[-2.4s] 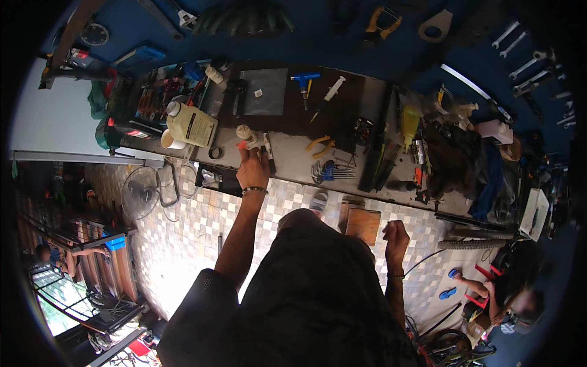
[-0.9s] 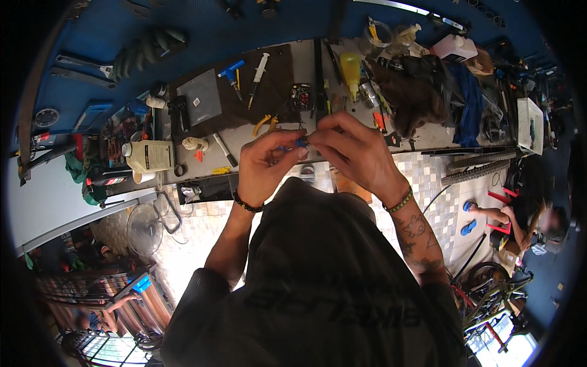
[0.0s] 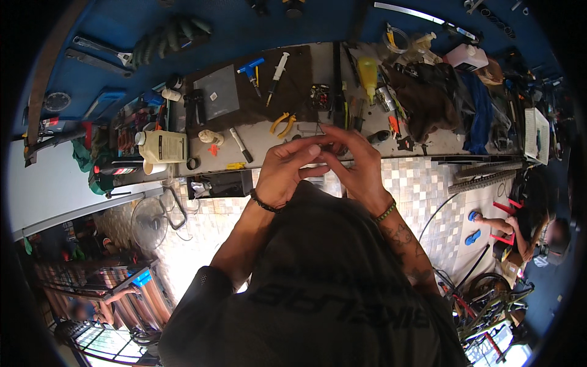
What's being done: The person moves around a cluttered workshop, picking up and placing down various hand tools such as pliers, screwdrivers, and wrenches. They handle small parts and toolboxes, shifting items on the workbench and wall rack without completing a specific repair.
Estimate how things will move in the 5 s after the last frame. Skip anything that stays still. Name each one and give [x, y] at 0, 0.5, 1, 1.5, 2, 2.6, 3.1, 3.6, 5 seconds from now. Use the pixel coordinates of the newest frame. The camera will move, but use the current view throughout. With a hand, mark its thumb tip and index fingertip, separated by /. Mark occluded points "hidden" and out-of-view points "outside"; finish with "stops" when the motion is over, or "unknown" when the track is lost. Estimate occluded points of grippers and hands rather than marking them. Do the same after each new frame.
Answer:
blue T-handle torque wrench: [250, 68] [250, 68] [256, 67] [243, 65] [296, 120] [234, 88] [153, 149] [149, 164] [215, 102]
small blue cap: [327, 149] [323, 148] [345, 130] [367, 112] [335, 115] hidden hidden hidden hidden
dark green T-handle hex key: hidden hidden hidden hidden hidden hidden [176, 27] [186, 10] [381, 117]
left hand: [314, 148]/[325, 139] [309, 139]/[314, 121] [250, 73]/[247, 60] [248, 67]/[243, 61] [306, 127]/[307, 114] [248, 94]/[248, 76] [159, 171]/[172, 118] [167, 161]/[154, 151] [258, 111]/[243, 92]
right hand: [326, 154]/[324, 127] [329, 150]/[327, 135] [360, 188]/[363, 179] [361, 122]/[367, 108] [336, 122]/[335, 106] [319, 118]/[313, 110] [171, 38]/[179, 14] [174, 32]/[187, 8] [377, 102]/[364, 93]

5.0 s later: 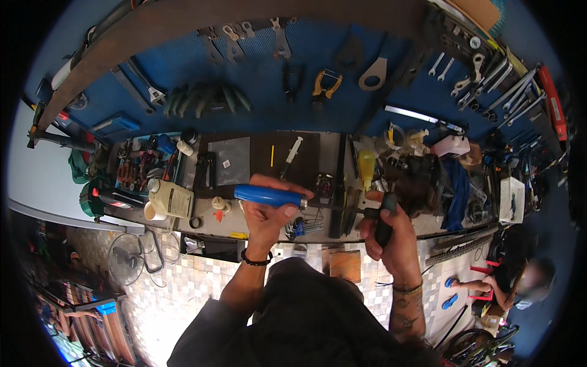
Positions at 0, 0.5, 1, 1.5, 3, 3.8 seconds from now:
blue T-handle torque wrench: [271, 195] [284, 199] [258, 218] [263, 215] [229, 234] [493, 135]
dark green T-handle hex key: [384, 218] [367, 250] [382, 227] [380, 264] hidden hidden
left hand: [296, 206]/[283, 185] [287, 192]/[301, 204] [279, 228]/[290, 209] [280, 229]/[297, 217] [240, 242]/[223, 211] [396, 251]/[385, 224]
right hand: [384, 207]/[373, 198] [357, 254]/[356, 248] [363, 247]/[368, 200] [359, 267]/[358, 246] [231, 111]/[216, 84] [493, 143]/[496, 135]

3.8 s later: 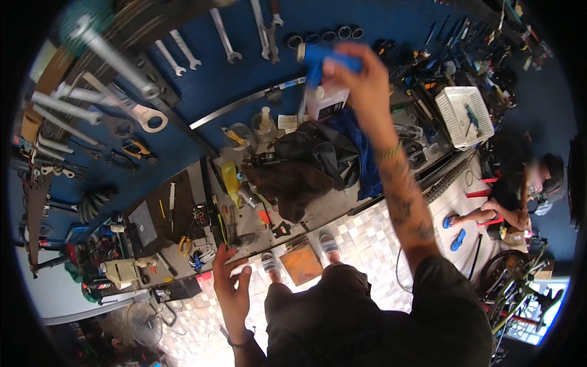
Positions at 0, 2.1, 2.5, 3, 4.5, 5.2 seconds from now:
silver and black tube-shaped tool: hidden hidden [165, 264] [165, 264] [165, 264] [170, 253]
left hand: [250, 269]/[224, 246] [276, 332]/[275, 332] outside outside outside [246, 359]/[247, 357]
right hand: [327, 70]/[337, 54] [311, 246]/[316, 245] [270, 322]/[268, 315] [328, 260]/[333, 259] [253, 290]/[258, 286] [177, 255]/[179, 243]

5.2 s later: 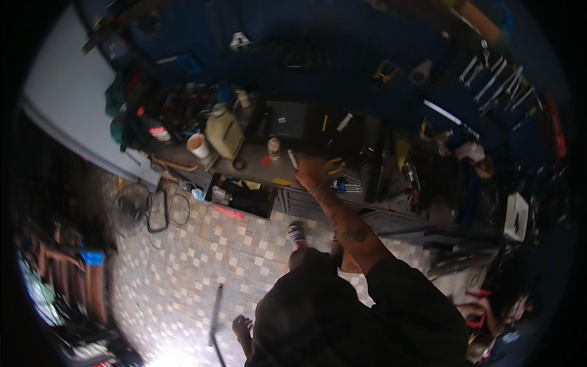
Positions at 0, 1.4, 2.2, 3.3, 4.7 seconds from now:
silver and black tube-shaped tool: [294, 162] [231, 162] hidden hidden hidden
left hand: [239, 316]/[239, 315] [241, 160]/[229, 155] [210, 112]/[221, 101] [211, 113]/[219, 99] [207, 118]/[222, 105]
right hand: [292, 170]/[301, 162] [310, 163]/[313, 158] [332, 177]/[333, 172] [336, 177]/[337, 173] [205, 139]/[221, 116]

